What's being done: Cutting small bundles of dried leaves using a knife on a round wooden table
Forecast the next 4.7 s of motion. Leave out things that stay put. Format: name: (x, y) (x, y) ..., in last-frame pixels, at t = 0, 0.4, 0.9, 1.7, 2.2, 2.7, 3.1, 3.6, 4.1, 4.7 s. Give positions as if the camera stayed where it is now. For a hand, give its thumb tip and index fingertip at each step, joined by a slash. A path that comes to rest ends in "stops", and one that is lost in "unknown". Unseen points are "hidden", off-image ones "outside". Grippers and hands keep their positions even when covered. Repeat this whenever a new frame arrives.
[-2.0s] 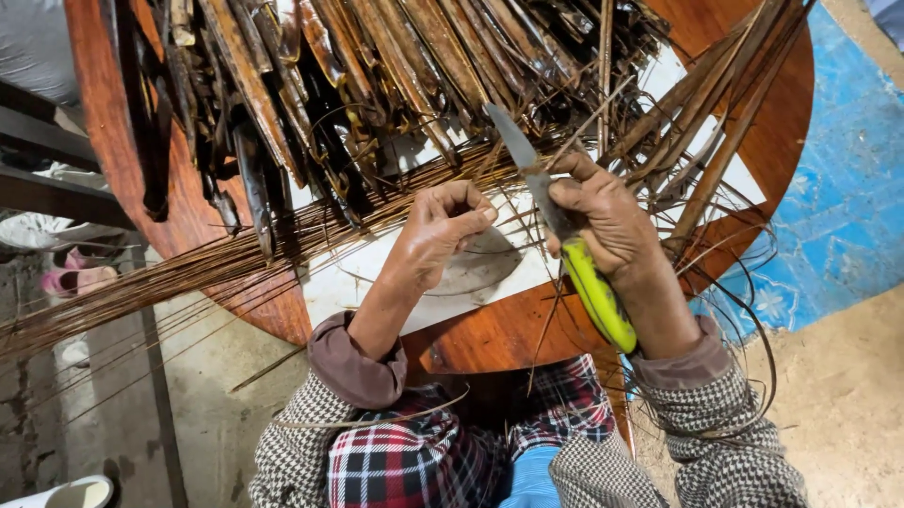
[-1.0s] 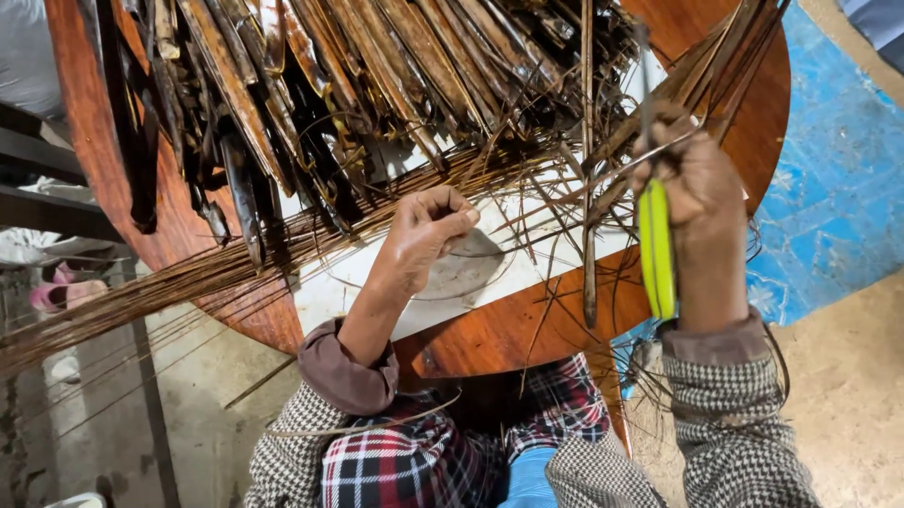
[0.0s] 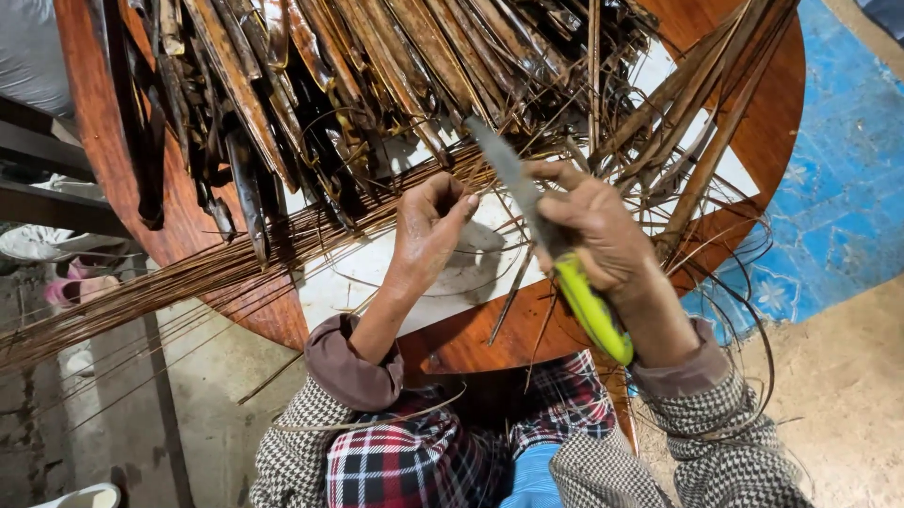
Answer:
knife with lime-green handle: (559, 254) (542, 260) (618, 194) (622, 194) (533, 258) (599, 206) (532, 258) (559, 229) (615, 193) (671, 168)
thin dried leaf strip: (477, 195) (484, 199) (481, 195) (510, 186) (509, 187) (515, 177) (513, 180) (510, 180) (514, 176) (516, 175)
right hand: (542, 202)/(528, 170) (518, 216)/(510, 185) (624, 134)/(622, 108) (623, 140)/(626, 112) (515, 213)/(506, 181) (595, 152)/(590, 128) (513, 209)/(501, 185) (544, 182)/(536, 160) (609, 148)/(602, 130) (670, 123)/(669, 96)

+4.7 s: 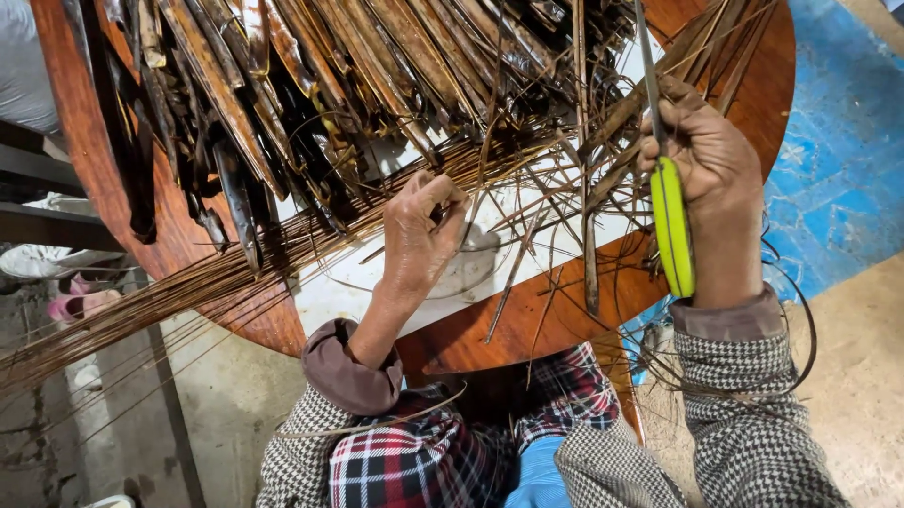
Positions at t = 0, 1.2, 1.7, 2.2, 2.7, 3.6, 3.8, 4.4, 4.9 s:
knife with lime-green handle: (662, 158) (567, 266) (577, 215) (615, 199) (546, 242) (564, 234) (546, 245) (563, 224) (610, 181)
thin dried leaf strip: (506, 172) (419, 127) (470, 150) (485, 172) (492, 177) (496, 186) (486, 191) (488, 193) (482, 200)
left hand: (461, 202)/(461, 210) (473, 141)/(459, 136) (512, 194)/(509, 195) (462, 167)/(471, 170) (478, 187)/(480, 201) (483, 200)/(491, 195) (481, 200)/(483, 203) (487, 209)/(487, 215) (477, 215)/(479, 220)
right hand: (659, 112)/(657, 85) (549, 222)/(527, 197) (570, 171)/(576, 150) (613, 154)/(606, 138) (533, 199)/(530, 166) (547, 188)/(547, 160) (525, 204)/(523, 173) (545, 182)/(542, 160) (599, 146)/(603, 126)

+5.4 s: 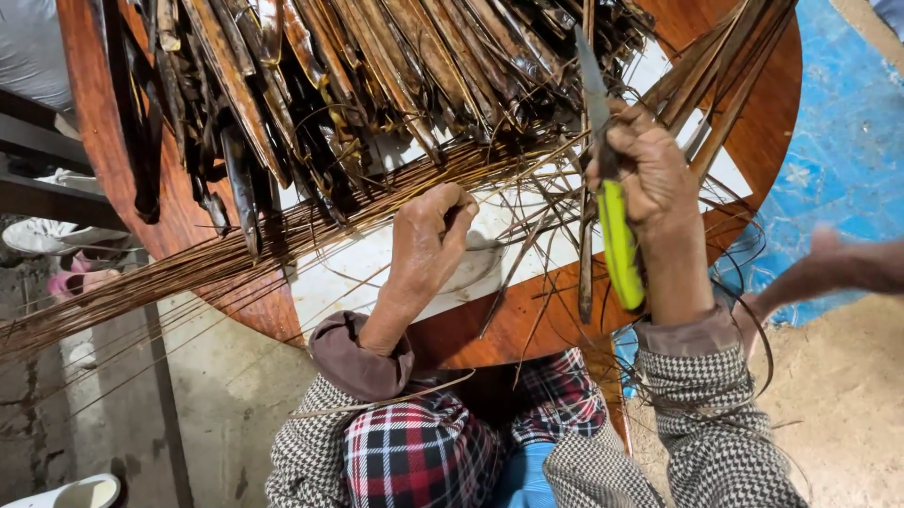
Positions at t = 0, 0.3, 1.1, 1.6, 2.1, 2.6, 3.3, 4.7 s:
knife with lime-green handle: (609, 176) (551, 243) (562, 226) (583, 218) (537, 242) (548, 242) (590, 208) (570, 224)
right hand: (607, 135)/(612, 110) (537, 196)/(533, 172) (544, 184)/(541, 161) (571, 174)/(562, 154) (520, 203)/(513, 190) (529, 200)/(511, 181) (580, 167)/(572, 166) (561, 185)/(559, 157)

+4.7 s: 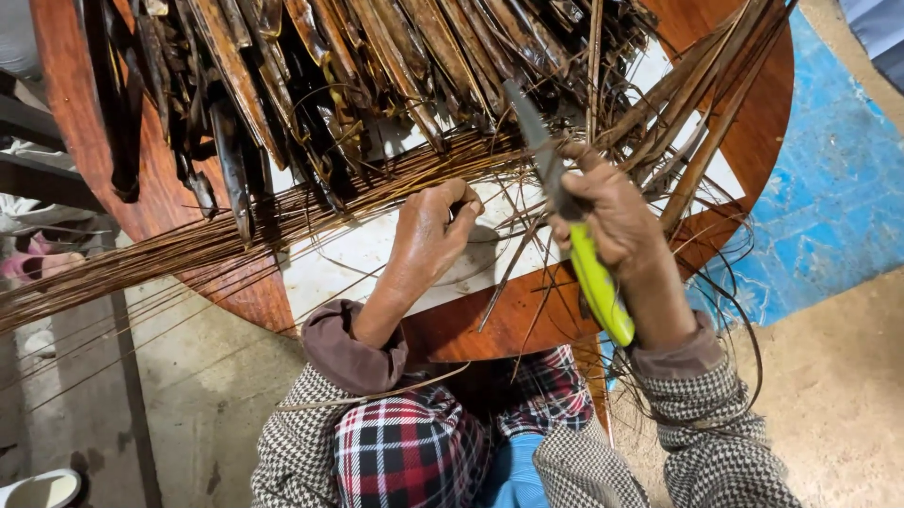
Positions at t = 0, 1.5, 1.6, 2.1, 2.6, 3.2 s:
knife with lime-green handle: (573, 219) (560, 243) (576, 226) (589, 206) (578, 186) (582, 182)
thin dried leaf strip: (475, 200) (465, 197) (466, 194) (469, 194) (467, 190) (463, 184)
left hand: (474, 209)/(479, 213) (464, 203)/(462, 202) (461, 205)/(462, 202) (468, 207)/(464, 203) (464, 205)/(462, 200) (460, 194)/(462, 193)
right hand: (567, 179)/(566, 150) (538, 202)/(524, 160) (559, 181)/(545, 145) (572, 163)/(567, 127) (569, 143)/(561, 112) (568, 139)/(569, 95)

